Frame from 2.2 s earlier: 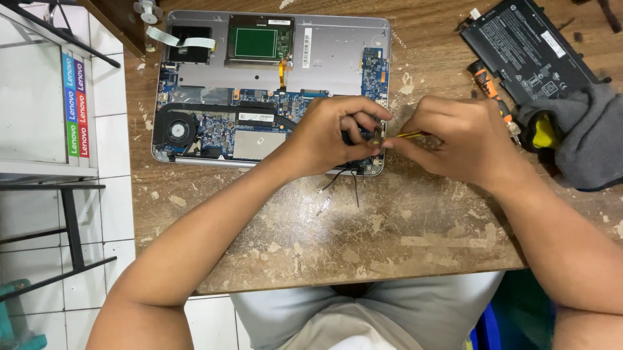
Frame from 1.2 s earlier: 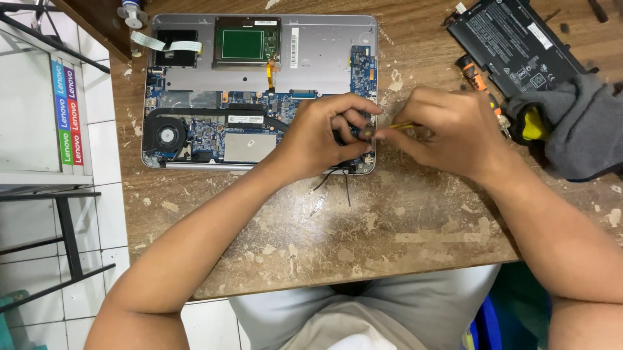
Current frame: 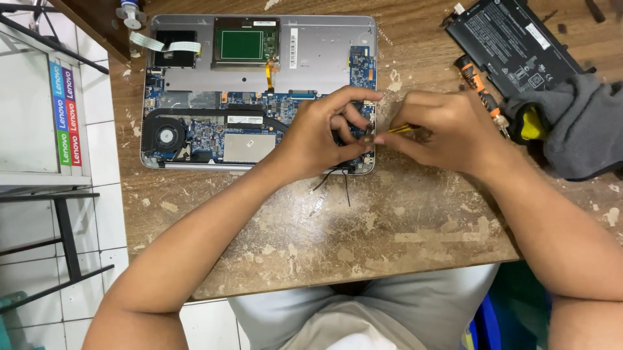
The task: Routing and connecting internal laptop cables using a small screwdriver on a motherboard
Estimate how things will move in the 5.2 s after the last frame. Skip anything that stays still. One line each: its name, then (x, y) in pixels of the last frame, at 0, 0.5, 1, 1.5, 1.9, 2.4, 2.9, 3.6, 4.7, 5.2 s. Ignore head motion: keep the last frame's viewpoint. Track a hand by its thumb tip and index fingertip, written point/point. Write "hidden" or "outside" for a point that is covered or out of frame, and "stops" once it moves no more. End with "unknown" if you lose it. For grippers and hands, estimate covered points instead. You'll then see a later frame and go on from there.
yellow-handled craft knife: (403, 129) (417, 116) (421, 103) (418, 109) (420, 111) (409, 123) (404, 126) (421, 111) (412, 116) (411, 120)
left hand: (363, 149)/(380, 99) (362, 149)/(379, 95) (369, 153)/(379, 94) (368, 153)/(378, 90) (368, 153)/(378, 89) (367, 153)/(379, 88) stops
right hand: (373, 135)/(392, 135) (382, 120)/(395, 121) (388, 107)/(414, 105) (387, 113)/(407, 112) (387, 120)/(406, 116) (380, 137)/(397, 129) (376, 139)/(394, 132) (388, 120)/(405, 115) (386, 117)/(408, 114) (382, 131)/(401, 124)

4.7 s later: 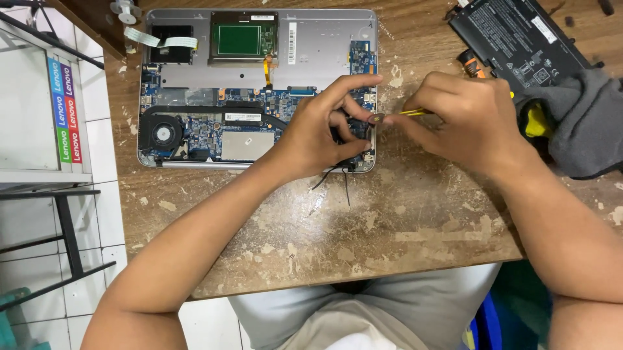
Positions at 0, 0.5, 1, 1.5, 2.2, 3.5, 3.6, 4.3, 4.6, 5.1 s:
yellow-handled craft knife: (414, 113) (413, 117) (410, 115) (420, 104) (407, 115) (401, 126) (407, 117) (400, 128) (404, 124) (405, 116)
right hand: (387, 114)/(409, 110) (383, 129)/(403, 121) (382, 120)/(404, 116) (388, 106)/(414, 105) (380, 118)/(400, 115) (373, 135)/(394, 128) (378, 122)/(400, 119) (376, 133)/(393, 126) (377, 134)/(393, 125) (375, 124)/(398, 119)

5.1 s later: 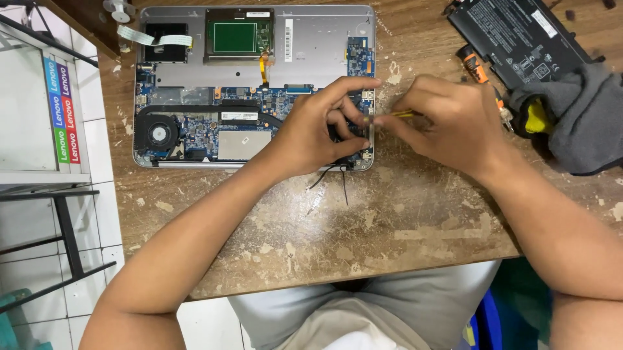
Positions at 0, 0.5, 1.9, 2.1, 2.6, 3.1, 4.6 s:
yellow-handled craft knife: (404, 114) (422, 96) (405, 121) (420, 98) (421, 101) (408, 118) (412, 106)
right hand: (374, 121)/(397, 117) (391, 91)/(414, 94) (376, 133)/(396, 126) (388, 101)/(412, 98) (388, 109)/(410, 104) (377, 130)/(394, 124) (380, 108)/(405, 107)

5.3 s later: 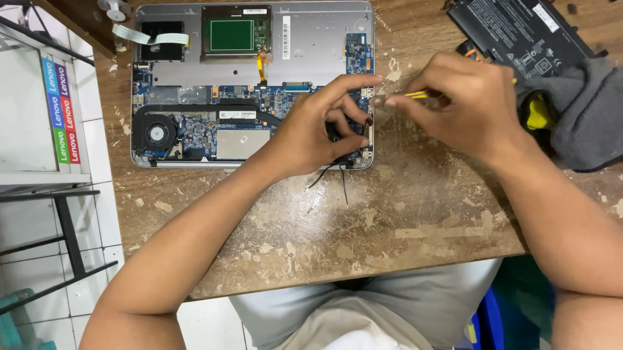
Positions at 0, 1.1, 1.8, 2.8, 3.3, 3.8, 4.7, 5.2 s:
yellow-handled craft knife: (417, 95) (401, 124) (416, 99) (414, 112) (420, 93) (428, 97) (413, 108) (408, 104)
left hand: (365, 148)/(376, 82) (366, 143)/(382, 82) (364, 144)/(380, 79) (365, 144)/(380, 76) (363, 143)/(378, 71) (364, 144)/(379, 76) (368, 123)/(372, 77) unknown
right hand: (384, 101)/(409, 95) (379, 139)/(404, 125) (393, 107)/(424, 101) (385, 129)/(398, 121) (391, 103)/(411, 97) (384, 107)/(404, 103) (375, 116)/(399, 110) (378, 113)/(397, 107)

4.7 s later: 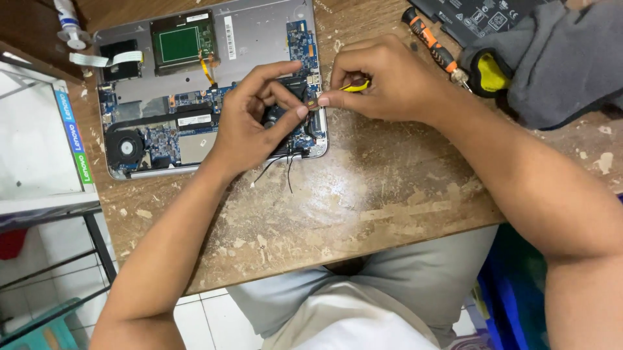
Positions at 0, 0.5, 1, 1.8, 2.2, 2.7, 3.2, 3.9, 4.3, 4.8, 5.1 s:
yellow-handled craft knife: (354, 88) (351, 85) (360, 83) (356, 86) (355, 88) (351, 83) (341, 91) (338, 102) (336, 102) (343, 99) (337, 100)
right hand: (318, 103)/(340, 93) (323, 99)/(342, 90) (330, 95)/(346, 90) (328, 99)/(342, 94) (328, 99)/(342, 94) (323, 98)/(345, 87) (322, 103)/(334, 97) (321, 115)/(339, 105) (321, 112)/(329, 106) (324, 111)/(334, 107) (324, 105)/(337, 104)

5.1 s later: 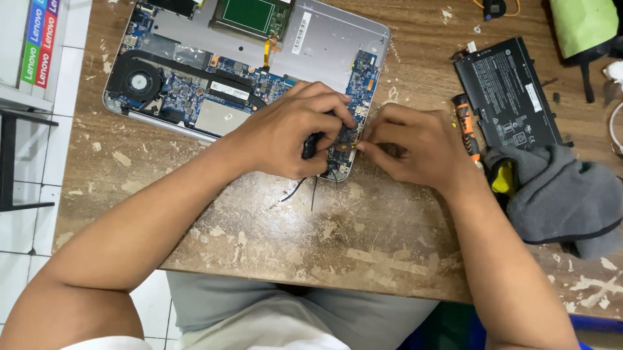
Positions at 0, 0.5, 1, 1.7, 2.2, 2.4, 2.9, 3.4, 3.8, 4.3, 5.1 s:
yellow-handled craft knife: (372, 145) (369, 146) (359, 149) (361, 151) (376, 152) (382, 147) (379, 139) (378, 133) (391, 128) (378, 144) (396, 139)
left hand: (322, 160)/(312, 153) (322, 161)/(314, 153) (320, 162)/(317, 155) (324, 159)/(327, 154) (333, 151)/(351, 142) (334, 154)/(360, 128) (337, 154)/(362, 119) (332, 153)/(359, 122) (329, 156)/(359, 119) (320, 156)/(361, 118) (317, 118)/(342, 93)
right hand: (358, 143)/(370, 148) (357, 143)/(371, 149) (349, 151)/(364, 152) (349, 153)/(366, 154) (356, 157)/(381, 156) (360, 150)/(381, 152) (359, 137)/(372, 144) (359, 129)/(373, 136) (366, 125)/(376, 131) (353, 144)/(367, 150) (371, 136)/(380, 144)

